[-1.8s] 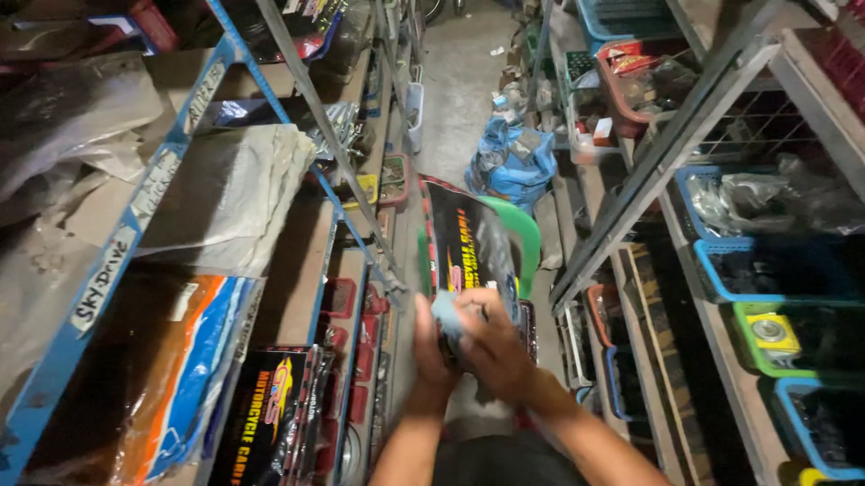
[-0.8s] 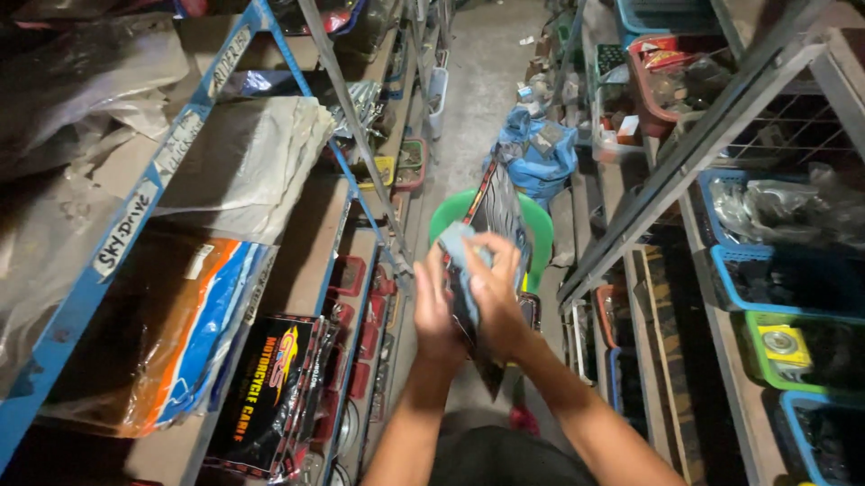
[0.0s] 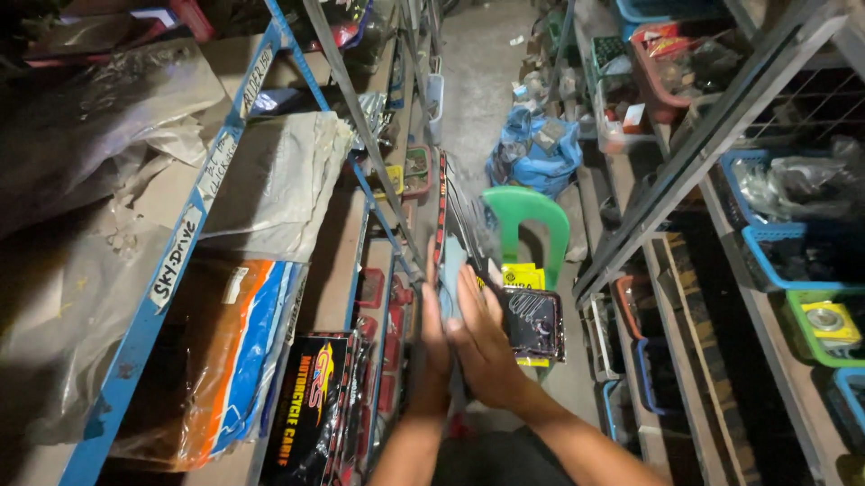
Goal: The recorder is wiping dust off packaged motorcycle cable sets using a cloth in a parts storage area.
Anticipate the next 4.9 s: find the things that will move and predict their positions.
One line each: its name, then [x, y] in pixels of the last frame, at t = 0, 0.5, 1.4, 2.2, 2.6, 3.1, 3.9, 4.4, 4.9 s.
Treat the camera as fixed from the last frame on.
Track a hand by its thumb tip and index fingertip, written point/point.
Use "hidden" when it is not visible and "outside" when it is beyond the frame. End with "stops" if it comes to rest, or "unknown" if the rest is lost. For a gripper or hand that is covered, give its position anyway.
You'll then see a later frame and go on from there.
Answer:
black motorcycle cable package: [462, 257] [533, 244] [553, 271] [496, 281] [517, 282] [587, 284] [534, 313] [532, 289] [562, 275]
light blue cloth: [451, 277] [524, 268] [544, 237] [492, 264] [517, 268] [551, 294] [531, 239] [528, 234] [563, 214]
left hand: [432, 288]/[457, 256] [515, 304]/[504, 250] [538, 300]/[533, 246] [482, 318]/[497, 278] [505, 315]/[509, 273] [568, 325]/[550, 267] [518, 289]/[516, 254] [501, 267]/[506, 235] [555, 308]/[547, 248]
right hand: [457, 326]/[451, 296] [526, 320]/[526, 273] [556, 274]/[557, 229] [503, 319]/[490, 269] [532, 317]/[526, 273] [544, 342]/[535, 307] [539, 259]/[533, 217] [531, 257]/[523, 221] [565, 256]/[563, 214]

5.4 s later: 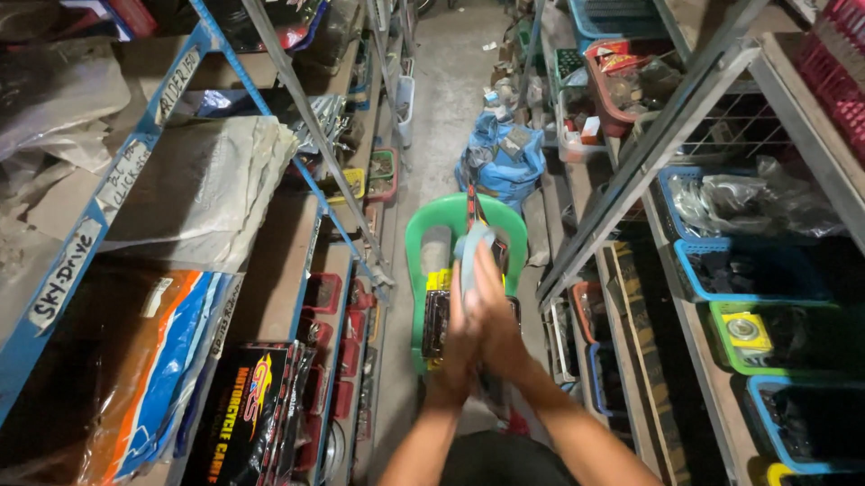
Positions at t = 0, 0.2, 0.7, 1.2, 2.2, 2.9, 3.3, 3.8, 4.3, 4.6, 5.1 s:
black motorcycle cable package: [474, 283] [491, 319] [487, 327] [487, 323] [466, 273] [470, 287] [481, 275] [492, 276] [492, 291] [476, 279] [474, 277]
light blue cloth: [473, 254] [491, 234] [493, 244] [488, 248] [438, 283] [476, 249] [462, 274] [458, 270] [488, 246] stops
left hand: [479, 320]/[464, 265] [485, 336]/[482, 265] [489, 324]/[469, 258] [464, 322]/[477, 275] [413, 303]/[422, 268] [467, 309]/[467, 264] [438, 300]/[443, 257] [441, 314]/[459, 289] [445, 304]/[460, 265] [468, 310]/[475, 260] [459, 301]/[466, 267]
right hand: [478, 276]/[482, 230] [489, 260]/[495, 223] [479, 268]/[485, 225] [481, 272]/[471, 224] [436, 337]/[432, 305] [472, 273]/[473, 229] [463, 323]/[462, 272] [456, 330]/[453, 304] [472, 299]/[476, 259] [476, 309]/[480, 260] [474, 306]/[484, 254]

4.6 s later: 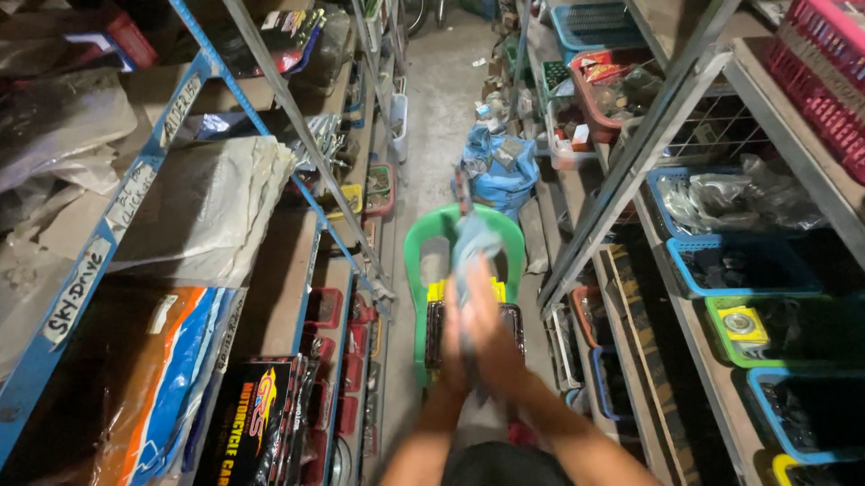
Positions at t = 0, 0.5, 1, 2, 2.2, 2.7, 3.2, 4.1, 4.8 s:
black motorcycle cable package: [466, 283] [464, 282] [446, 277] [427, 321] [443, 293] [488, 271] [478, 282] [423, 326] [445, 338]
light blue cloth: [473, 250] [476, 253] [468, 244] [447, 262] [477, 236] [493, 214] [483, 233] [453, 249] [480, 269]
left hand: [459, 315]/[464, 266] [450, 307]/[457, 272] [445, 304]/[451, 256] [433, 294]/[435, 257] [443, 312]/[438, 259] [487, 290]/[485, 256] [507, 317]/[490, 276] [429, 358]/[421, 290] [426, 366]/[436, 295]
right hand: [467, 313]/[469, 265] [465, 310]/[473, 259] [449, 297]/[461, 258] [454, 286]/[466, 250] [459, 282]/[471, 246] [488, 257]/[493, 222] [496, 265]/[472, 246] [467, 289]/[437, 279] [454, 302]/[474, 263]

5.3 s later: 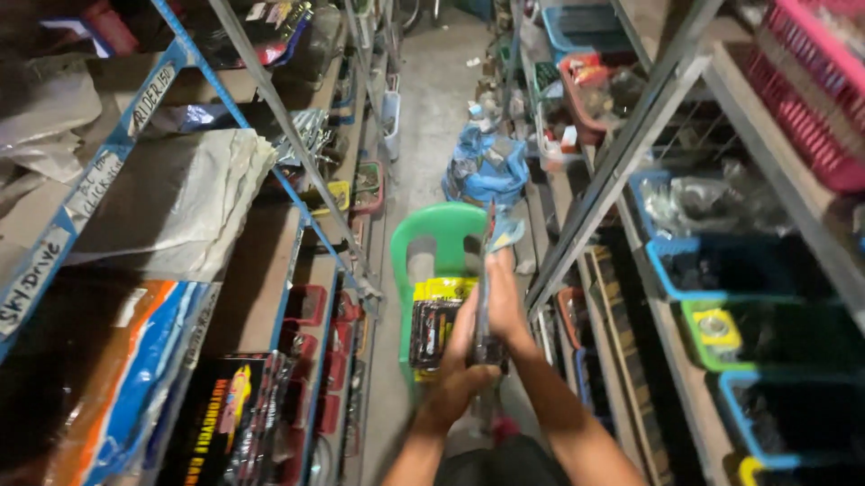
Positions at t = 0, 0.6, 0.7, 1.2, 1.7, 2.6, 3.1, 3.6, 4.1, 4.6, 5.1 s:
black motorcycle cable package: [485, 304] [465, 296] [442, 300] [389, 327] [386, 333] [456, 289] [483, 314] [467, 300] [422, 298] [401, 289] [428, 257]
light blue cloth: [504, 236] [471, 245] [453, 261] [411, 273] [412, 289] [482, 260] [491, 239] [485, 240] [452, 272] [445, 246] [437, 262]
left hand: [493, 374]/[483, 290] [474, 342]/[458, 279] [449, 328]/[437, 273] [384, 337]/[390, 292] [392, 334]/[392, 297] [454, 326]/[466, 317] [473, 315]/[482, 285] [462, 317]/[465, 276] [404, 332]/[423, 294] [406, 337]/[405, 295] [414, 284]/[415, 245]
right hand: [490, 266]/[480, 250] [469, 274]/[459, 252] [450, 298]/[438, 269] [416, 289]/[407, 264] [428, 309]/[426, 284] [479, 288]/[463, 274] [485, 286]/[473, 257] [474, 278]/[476, 245] [436, 298]/[447, 270] [427, 280]/[445, 251] [438, 323]/[422, 305]

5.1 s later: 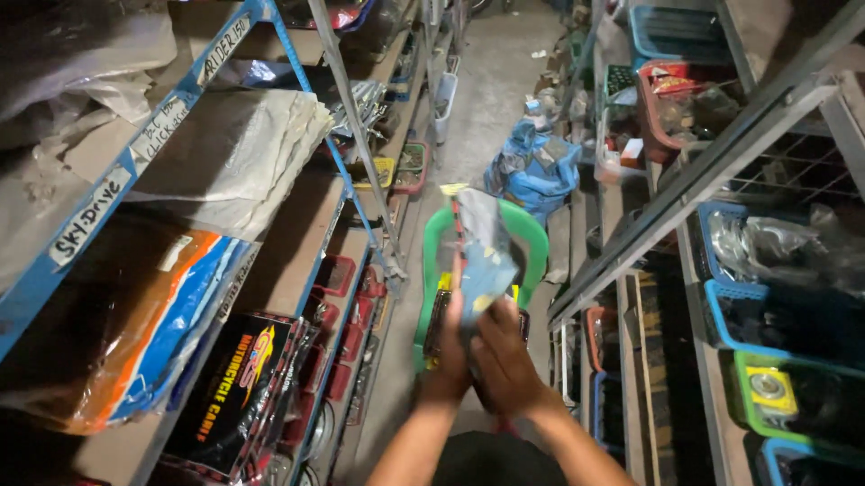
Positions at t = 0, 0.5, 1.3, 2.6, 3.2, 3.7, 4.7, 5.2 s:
black motorcycle cable package: [476, 270] [503, 300] [468, 307] [478, 332] [498, 324] [456, 327] [465, 339] [483, 318]
light blue cloth: [485, 277] [506, 252] [499, 269] [498, 275] [505, 280] [471, 261] [495, 290] [501, 286]
left hand: [457, 296]/[464, 254] [485, 310]/[502, 292] [462, 343]/[480, 288] [464, 335]/[476, 290] [499, 346]/[492, 300] [439, 328]/[452, 298] [464, 331]/[481, 285] [472, 317]/[482, 284]
right hand: [475, 341]/[461, 319] [492, 319]/[498, 285] [494, 310]/[503, 276] [476, 303]/[487, 259] [505, 310]/[506, 272] [457, 300]/[452, 264] [483, 333]/[482, 309] [488, 317]/[487, 294]

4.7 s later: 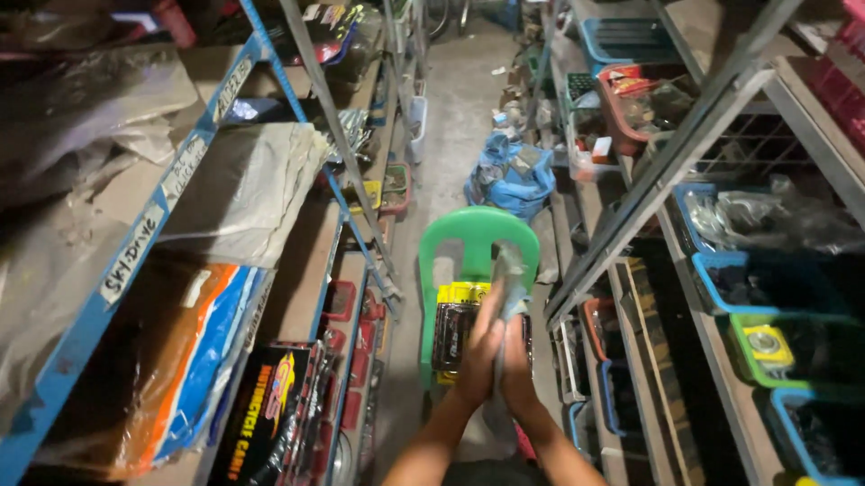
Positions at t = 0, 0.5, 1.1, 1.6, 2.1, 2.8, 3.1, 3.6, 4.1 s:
black motorcycle cable package: [501, 337] [515, 315] [495, 301] [486, 350] [497, 363] [596, 328] [602, 330] [536, 350] [485, 372]
light blue cloth: [514, 290] [521, 285] [495, 284] [499, 275] [522, 261] [584, 285] [625, 273] [562, 279] [487, 297]
left hand: [502, 328]/[507, 284] [505, 314]/[508, 283] [487, 323]/[480, 271] [460, 323]/[479, 281] [493, 366]/[495, 315] [576, 326]/[584, 306] [570, 322]/[575, 299] [505, 338]/[511, 320] [460, 352]/[467, 336]
right hand: [509, 333]/[503, 311] [514, 316]/[508, 294] [488, 337]/[482, 303] [482, 312]/[478, 283] [521, 293]/[518, 266] [618, 287]/[593, 282] [640, 255]/[637, 269] [587, 269]/[586, 286] [509, 302]/[511, 318]

